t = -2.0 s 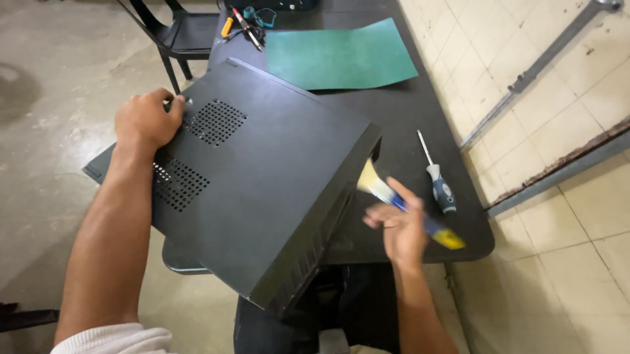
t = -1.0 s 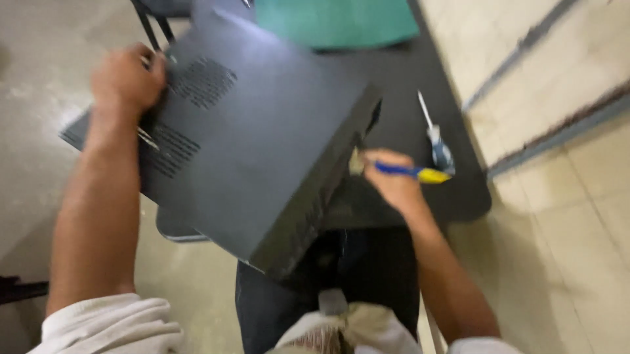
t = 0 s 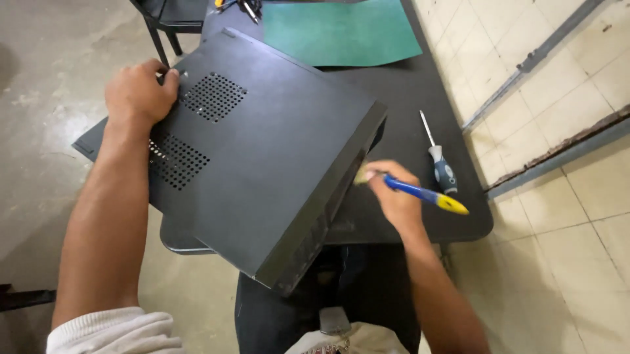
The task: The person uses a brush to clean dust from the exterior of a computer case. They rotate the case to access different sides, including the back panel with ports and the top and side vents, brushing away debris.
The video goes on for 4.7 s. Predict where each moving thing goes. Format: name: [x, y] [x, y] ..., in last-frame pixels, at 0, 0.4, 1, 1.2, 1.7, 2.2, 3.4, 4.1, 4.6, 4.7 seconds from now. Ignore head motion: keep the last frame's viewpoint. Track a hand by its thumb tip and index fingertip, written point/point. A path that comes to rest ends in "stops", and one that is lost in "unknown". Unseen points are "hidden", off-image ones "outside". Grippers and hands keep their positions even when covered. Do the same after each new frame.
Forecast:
black computer case: [244, 159] [246, 158] [250, 160] [252, 159] [251, 161] [257, 161] [248, 169] [270, 187] [287, 155] [283, 152]
blue and yellow paintbrush: [409, 190] [405, 197] [389, 207] [392, 204] [400, 202] [404, 193] [325, 287] [359, 283] [455, 208] [450, 255]
left hand: [174, 71]/[166, 73] [176, 71]/[167, 71] [179, 73]/[170, 71] [180, 71]/[170, 69] [181, 72]/[171, 70] [182, 74]/[171, 71] [173, 92]/[146, 102] [197, 93]/[168, 84] [185, 152]/[158, 154] [186, 152]/[173, 138]
right hand: [372, 174]/[368, 168] [375, 175]/[371, 168] [358, 190]/[356, 183] [360, 181]/[358, 173] [370, 178]/[367, 170] [379, 179]/[371, 171] [302, 273]/[306, 251] [345, 259]/[360, 228] [433, 179]/[449, 153] [427, 216]/[439, 187]

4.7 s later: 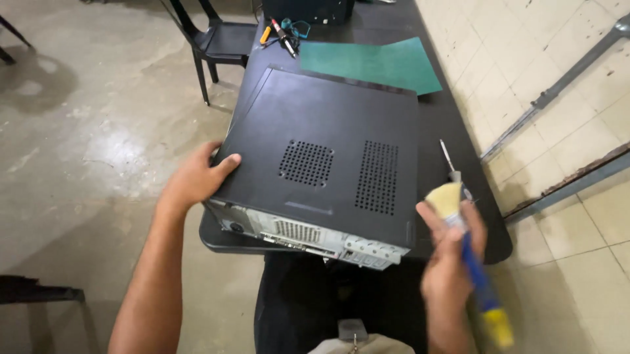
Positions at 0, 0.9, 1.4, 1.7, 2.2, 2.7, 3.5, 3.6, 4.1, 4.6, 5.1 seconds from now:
black computer case: [317, 165] [318, 146] [324, 155] [323, 156] [325, 154] [327, 158] [326, 154] stops
blue and yellow paintbrush: [471, 264] [388, 259] [426, 228] [418, 234] [413, 236] [414, 235] [426, 221] [416, 226] [412, 230] [422, 223] [427, 220]
left hand: [237, 157]/[224, 146] [335, 238]/[315, 213] stops
right hand: [449, 226]/[460, 202] [360, 237]/[360, 229] [397, 217]/[400, 210] [392, 219]/[388, 211] [383, 222]/[382, 220] [383, 223]/[380, 218] [407, 210]/[403, 209] [397, 214]/[394, 213] [397, 214]/[396, 213] [406, 209]/[403, 200] [409, 207]/[407, 198]

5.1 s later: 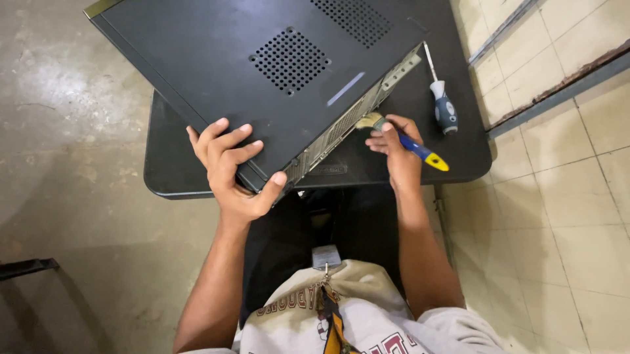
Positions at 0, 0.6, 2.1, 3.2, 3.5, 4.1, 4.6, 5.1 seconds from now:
black computer case: [266, 66] [267, 66] [273, 81] [271, 82] [272, 82] [271, 83] [270, 85] [260, 72]
blue and yellow paintbrush: [404, 142] [401, 149] [349, 209] [314, 229] [320, 227] [310, 248] [320, 237] [372, 181]
right hand: [383, 128]/[382, 118] [384, 138]/[383, 132] [332, 199]/[339, 183] [290, 215]/[284, 203] [291, 215]/[287, 204] [291, 259]/[288, 243] [305, 228]/[299, 218] [356, 175]/[353, 170]

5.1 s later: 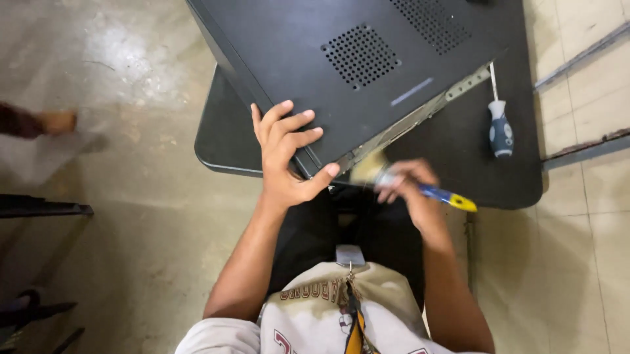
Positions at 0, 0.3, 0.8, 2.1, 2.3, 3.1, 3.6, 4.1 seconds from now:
blue and yellow paintbrush: [413, 187] [429, 180] [435, 170] [429, 176] [436, 174] [409, 185] [429, 180] [495, 151]
right hand: [398, 178]/[395, 172] [411, 167]/[415, 163] [438, 167]/[429, 161] [417, 174]/[418, 167] [437, 170]/[431, 163] [416, 177]/[413, 178] [414, 178]/[411, 164] [491, 152]/[505, 136]

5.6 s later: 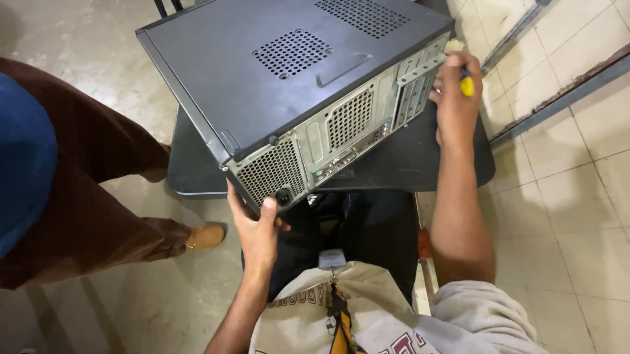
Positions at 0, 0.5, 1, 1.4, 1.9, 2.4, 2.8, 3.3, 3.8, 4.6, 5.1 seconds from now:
black computer case: [297, 84] [296, 81] [296, 82] [295, 83] [294, 87] [291, 84] [292, 82] [292, 82] [314, 77] [327, 72] [327, 73]
blue and yellow paintbrush: [462, 71] [380, 207] [365, 224] [369, 223] [449, 170] [390, 193] [359, 228] [379, 210] [390, 199] [391, 188] [401, 198]
left hand: [270, 197]/[232, 176] [267, 198]/[230, 178] [267, 198]/[232, 179] [268, 198]/[232, 178] [269, 202]/[235, 183] [261, 198]/[235, 181] [259, 194]/[233, 175] [259, 193]/[228, 176] [272, 189]/[231, 172] [280, 186]/[235, 168] [284, 186]/[237, 169]
right hand: [457, 63]/[451, 59] [381, 220]/[375, 204] [343, 213]/[341, 197] [354, 205]/[356, 201] [431, 151]/[439, 143] [362, 187]/[365, 179] [330, 221]/[331, 219] [346, 201]/[346, 200] [365, 184]/[362, 181] [368, 165]/[373, 158] [352, 185]/[354, 186]

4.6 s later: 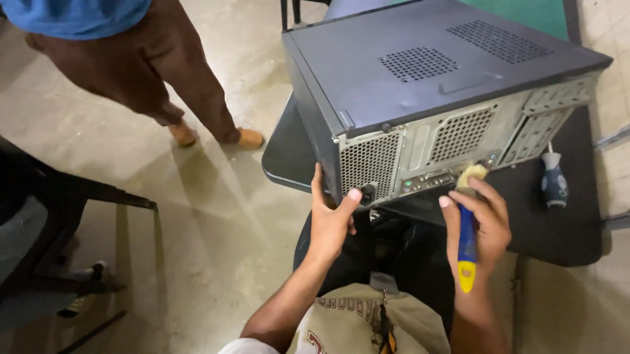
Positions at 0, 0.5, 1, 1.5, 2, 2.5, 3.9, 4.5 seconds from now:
black computer case: [433, 98] [431, 100] [409, 99] [408, 104] [407, 116] [401, 119] [409, 119] [411, 110]
blue and yellow paintbrush: [468, 228] [478, 240] [507, 230] [476, 243] [427, 258] [451, 249] [486, 248] [491, 252]
left hand: [355, 191]/[317, 164] [356, 193]/[317, 166] [344, 195]/[309, 168] [340, 205]/[308, 175] [346, 223]/[314, 187] [344, 224]/[313, 187] [352, 226]/[316, 191] [352, 220]/[317, 185]
right hand: [449, 198]/[456, 192] [426, 211]/[429, 213] [479, 193]/[478, 191] [437, 218]/[441, 200] [401, 231]/[391, 232] [431, 218]/[423, 216] [461, 222]/[469, 218] [481, 240]/[489, 248]

